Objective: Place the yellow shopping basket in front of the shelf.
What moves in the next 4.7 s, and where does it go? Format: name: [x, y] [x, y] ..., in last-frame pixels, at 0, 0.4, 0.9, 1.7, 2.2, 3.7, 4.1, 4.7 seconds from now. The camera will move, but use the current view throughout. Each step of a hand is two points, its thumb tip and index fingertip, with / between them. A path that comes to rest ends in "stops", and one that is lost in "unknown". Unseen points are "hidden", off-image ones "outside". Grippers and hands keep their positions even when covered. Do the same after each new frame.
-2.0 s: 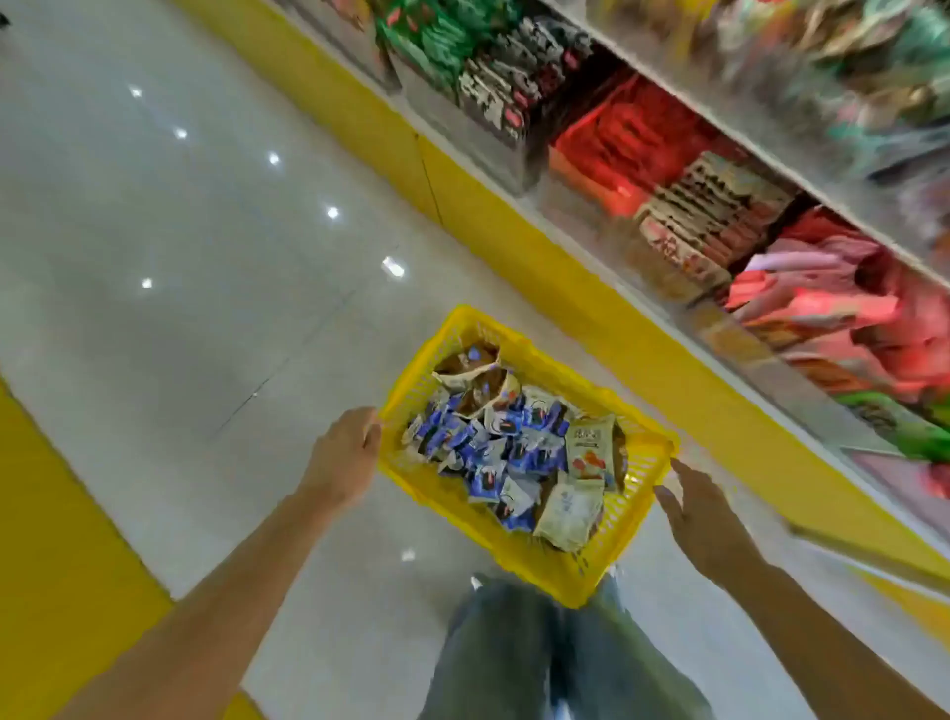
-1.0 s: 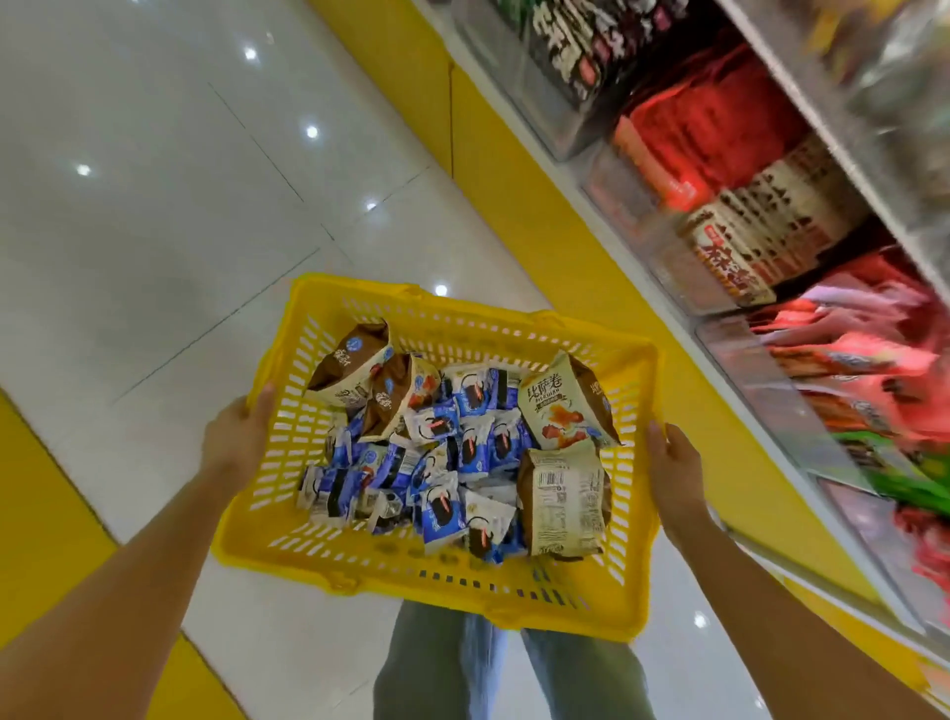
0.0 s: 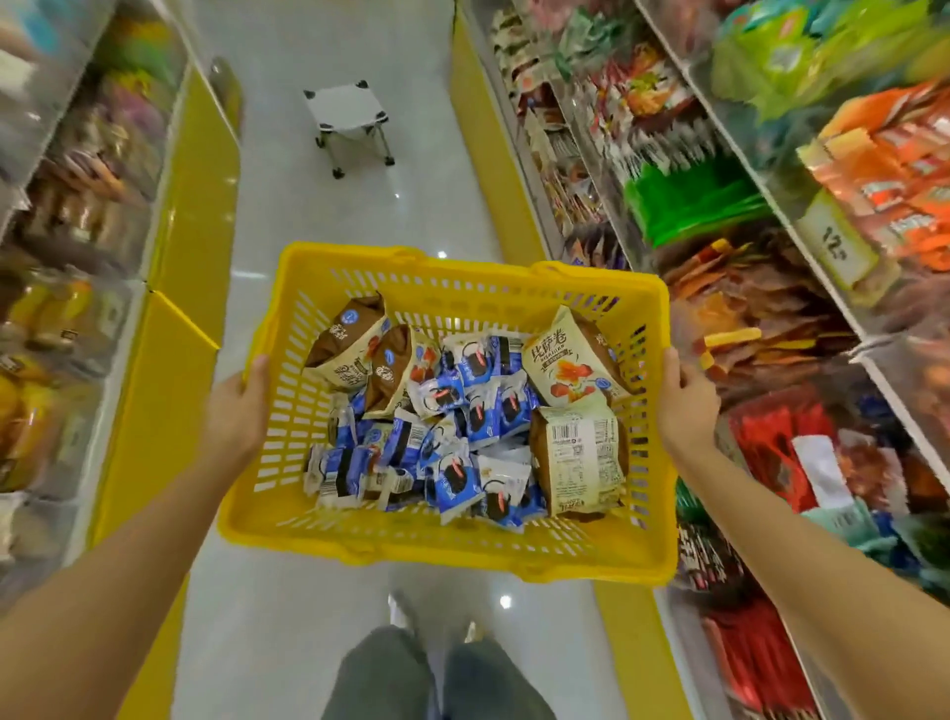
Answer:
yellow shopping basket: [460, 413] [386, 260] [376, 104] outside outside outside [401, 7] [403, 68]
brown and cream snack bag: [347, 340] [296, 218] [301, 88] outside outside outside outside [412, 52]
brown and cream snack bag: [399, 370] [337, 238] [335, 104] outside outside outside [413, 11] [413, 68]
cream snack bag with barcode label: [579, 460] [471, 256] [435, 87] outside outside outside [405, 1] [406, 66]
cream snack bag with food picture: [573, 361] [469, 194] [438, 55] outside outside outside [435, 14] [432, 75]
blue and white cookie packet: [454, 480] [384, 306] [370, 141] [358, 12] outside outside [387, 9] [390, 72]
blue and white cookie packet: [343, 474] [297, 327] [300, 172] [308, 36] outside outside [377, 10] [381, 67]
left hand: [262, 355]/[266, 403] [218, 215]/[218, 256] [241, 71]/[240, 98] outside outside outside outside [393, 40]/[387, 50]
right hand: [670, 351]/[667, 396] [560, 185]/[559, 225] [511, 59]/[513, 85] outside outside outside/[443, 10] [446, 22]/[436, 30] [444, 87]/[436, 96]

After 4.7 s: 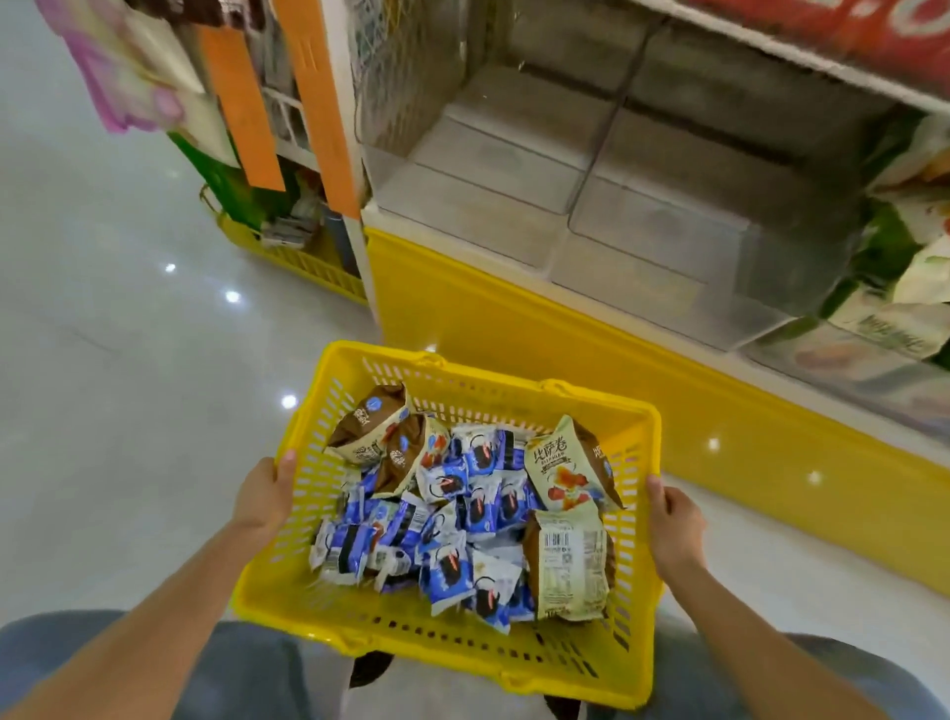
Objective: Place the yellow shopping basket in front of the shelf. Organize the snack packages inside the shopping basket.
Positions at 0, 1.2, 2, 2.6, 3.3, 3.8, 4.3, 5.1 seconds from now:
brown and cream snack bag: [368, 423] [368, 443] stops
brown and cream snack bag: [410, 453] [401, 472] stops
cream snack bag with barcode label: [568, 563] [544, 559] [535, 515] [547, 517] stops
cream snack bag with food picture: [570, 466] [543, 459] stops
blue and white cookie packet: hidden [444, 544] [417, 527] [367, 534] [414, 541] [446, 547] [429, 544] [362, 523]
blue and white cookie packet: [448, 572] hidden hidden [450, 544] [428, 519] [440, 507] [414, 505] hidden
blue and white cookie packet: hidden hidden hidden hidden [464, 471] [464, 471] [470, 461] [475, 448]
left hand: [289, 452]/[280, 477] [472, 568]/[448, 534] [415, 514]/[415, 513] [377, 537]/[363, 512] [438, 516]/[393, 497] [453, 503]/[410, 489] [431, 494]/[382, 498] [360, 523]/[351, 509]
right hand: [653, 474]/[638, 502] [529, 541]/[547, 487] [531, 486]/[532, 454] [449, 543]/[460, 497] [495, 530]/[496, 524] [477, 569]/[486, 543] [471, 461]/[489, 436] [471, 444]/[482, 447]

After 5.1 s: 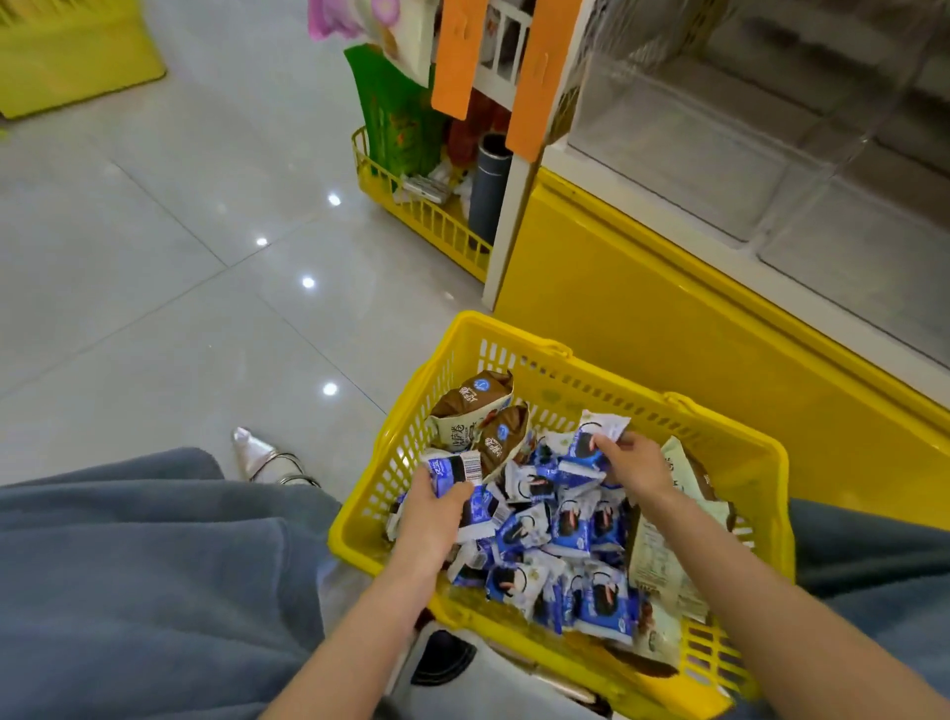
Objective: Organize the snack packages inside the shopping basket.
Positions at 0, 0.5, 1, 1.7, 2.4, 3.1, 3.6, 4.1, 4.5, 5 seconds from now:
blue and white cookie packet: [459, 487] [462, 479] [546, 434] [545, 418] [545, 418] [545, 418] [545, 418] [545, 418] [545, 418] hidden
blue and white cookie packet: [524, 528] [520, 530] [616, 449] [623, 454] hidden hidden hidden hidden hidden hidden
blue and white cookie packet: hidden hidden hidden [485, 511] [538, 443] [583, 442] stops
blue and white cookie packet: hidden hidden [524, 535] [522, 538] [628, 451] [639, 457] stops
blue and white cookie packet: hidden hidden hidden hidden hidden [485, 559] [470, 556] [459, 430] [403, 396] [509, 406]
blue and white cookie packet: [428, 533] [428, 533] [428, 533] [428, 533] [428, 533] [428, 533] [428, 533] [428, 533] [419, 531] [595, 456]
left hand: [465, 482]/[455, 464] [475, 460]/[451, 448] [546, 416]/[531, 407] [490, 517]/[476, 498] [530, 437]/[521, 426] [463, 406]/[461, 380] [400, 427]/[393, 443] [468, 433]/[460, 413] [408, 383]/[403, 376] [521, 397]/[516, 403]
right hand: [595, 435]/[602, 445] [504, 527]/[525, 464] [595, 434]/[628, 425] [517, 556]/[522, 506] [635, 454]/[644, 426] [563, 479]/[555, 453] [468, 553]/[471, 535] [499, 434]/[482, 435] [413, 537]/[437, 519] [568, 469]/[595, 448]

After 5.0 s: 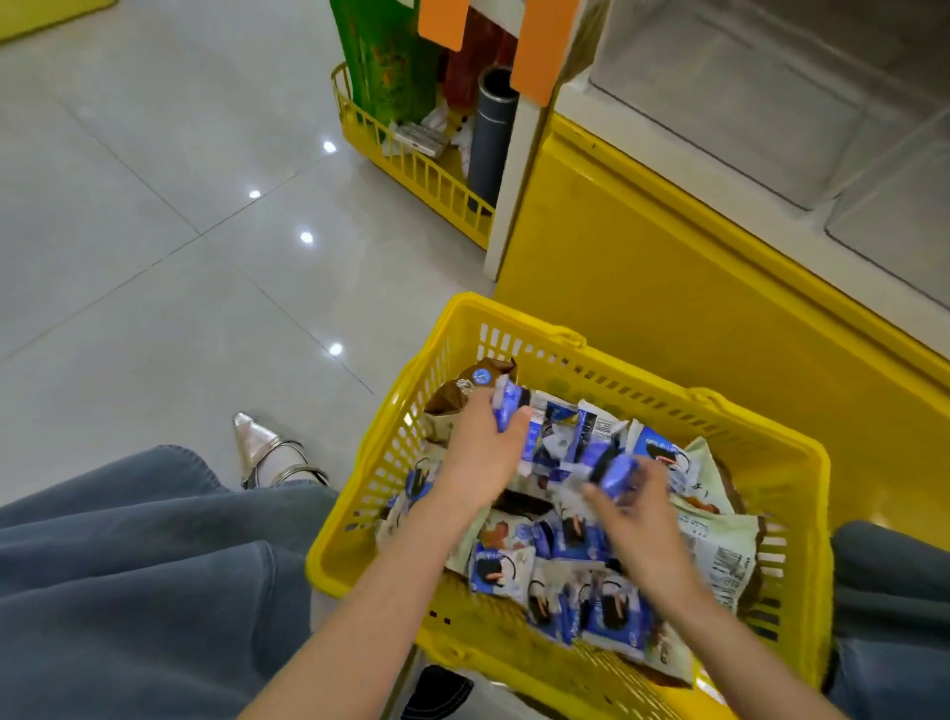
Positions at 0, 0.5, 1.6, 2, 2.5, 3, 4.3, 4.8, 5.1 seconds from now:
blue and white cookie packet: [512, 410] [618, 420] stops
blue and white cookie packet: [612, 475] [718, 454] [692, 461] [692, 461] [692, 461] hidden hidden hidden hidden
blue and white cookie packet: hidden hidden [443, 474] [354, 388] [346, 384] [602, 388] [629, 423] stops
blue and white cookie packet: hidden hidden hidden [417, 474] [418, 478] [664, 441] [687, 447] stops
blue and white cookie packet: hidden hidden hidden hidden hidden hidden [432, 464] [436, 403] [355, 389]
left hand: [526, 400]/[519, 407] [607, 400]/[618, 375] [462, 440]/[476, 408] [381, 383]/[360, 381] [372, 369]/[357, 373] [617, 401]/[597, 385] [383, 411]/[385, 412] [418, 390]/[425, 382] [337, 375]/[338, 375]
right hand: [579, 481]/[611, 456] [676, 447]/[709, 406] [447, 454]/[430, 431] [451, 431]/[441, 419] [428, 450]/[431, 457] [697, 423]/[697, 428] [426, 456]/[425, 447] [457, 369]/[445, 366] [419, 494]/[427, 477]

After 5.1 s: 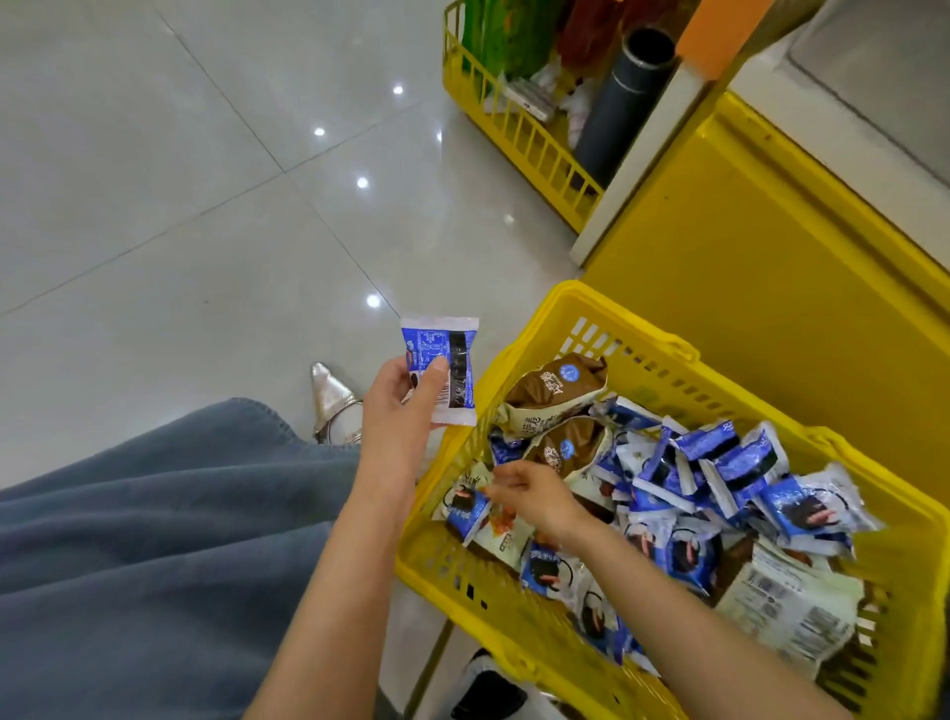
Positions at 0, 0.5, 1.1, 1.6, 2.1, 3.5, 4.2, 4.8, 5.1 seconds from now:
brown and cream snack bag: [555, 392] [555, 392] [555, 392] [555, 392] [555, 392] [555, 392] [544, 406] [537, 499] [514, 510]
brown and cream snack bag: [568, 447] [568, 447] [568, 447] [568, 447] [555, 457] [500, 516] [506, 496] hidden hidden
blue and white cookie packet: [441, 370] [478, 380] [763, 437] [734, 459] [734, 459] [734, 459] hidden hidden hidden
blue and white cookie packet: [466, 506] [472, 520] [873, 499] [808, 493] stops
left hand: [437, 357]/[439, 358] [485, 372]/[477, 368] [787, 455]/[766, 423] [514, 387]/[508, 363] [487, 401]/[472, 422] [476, 411]/[468, 429] [483, 414]/[472, 427] [564, 455]/[512, 413] [539, 508]/[522, 423]
right hand: [485, 486]/[491, 467] [480, 511]/[474, 487] [908, 512]/[902, 493] [656, 483]/[649, 445] [563, 470]/[573, 421] [490, 497]/[498, 451] [550, 417]/[552, 360] [584, 498]/[568, 490] [647, 471]/[667, 421]

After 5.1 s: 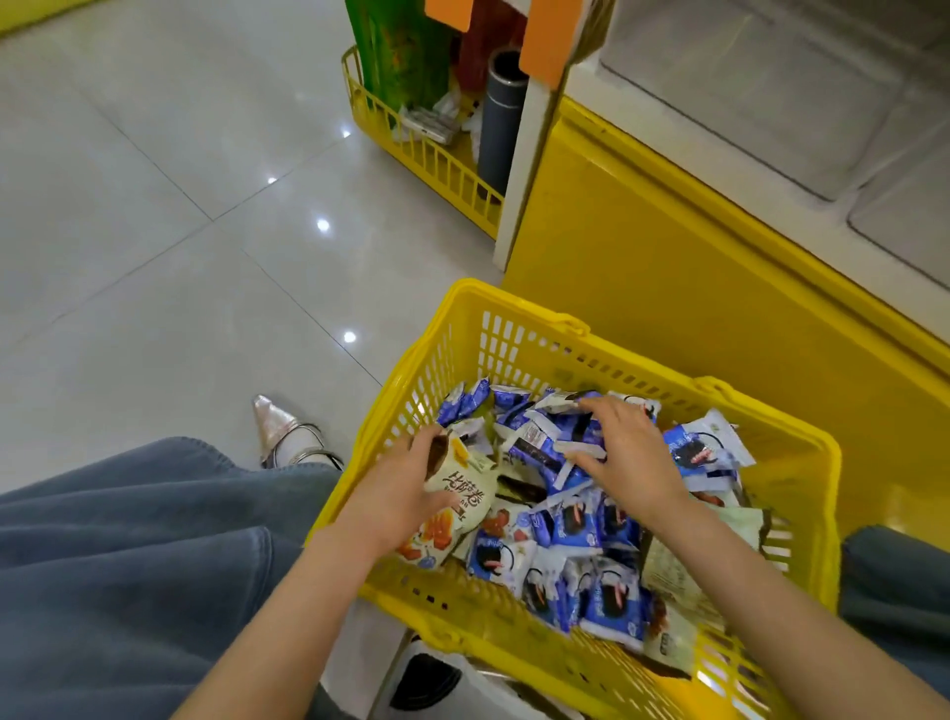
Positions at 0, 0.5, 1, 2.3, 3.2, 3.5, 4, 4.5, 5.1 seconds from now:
brown and cream snack bag: [448, 502] [412, 477] [412, 477] hidden hidden hidden hidden hidden hidden
cream snack bag with barcode label: [702, 561] [702, 561] [702, 561] [418, 502] [438, 514] stops
blue and white cookie packet bunch: hidden [551, 431] [577, 449] [419, 362] [460, 421] [554, 492] [615, 522] [566, 512] [566, 512]
left hand: [462, 494]/[441, 417] [560, 375]/[532, 358] [577, 418]/[571, 426] [392, 361]/[398, 377] [437, 412]/[437, 419] [554, 531]/[575, 492] [610, 541]/[614, 514] [426, 359]/[423, 349] [427, 352]/[429, 350]
right hand: [563, 444]/[578, 396] [655, 412]/[652, 400] [752, 472]/[751, 458] [451, 466]/[486, 425] [520, 458]/[530, 444] [592, 476]/[595, 461] [678, 551]/[683, 529] [506, 410]/[515, 381] [492, 392]/[490, 398]

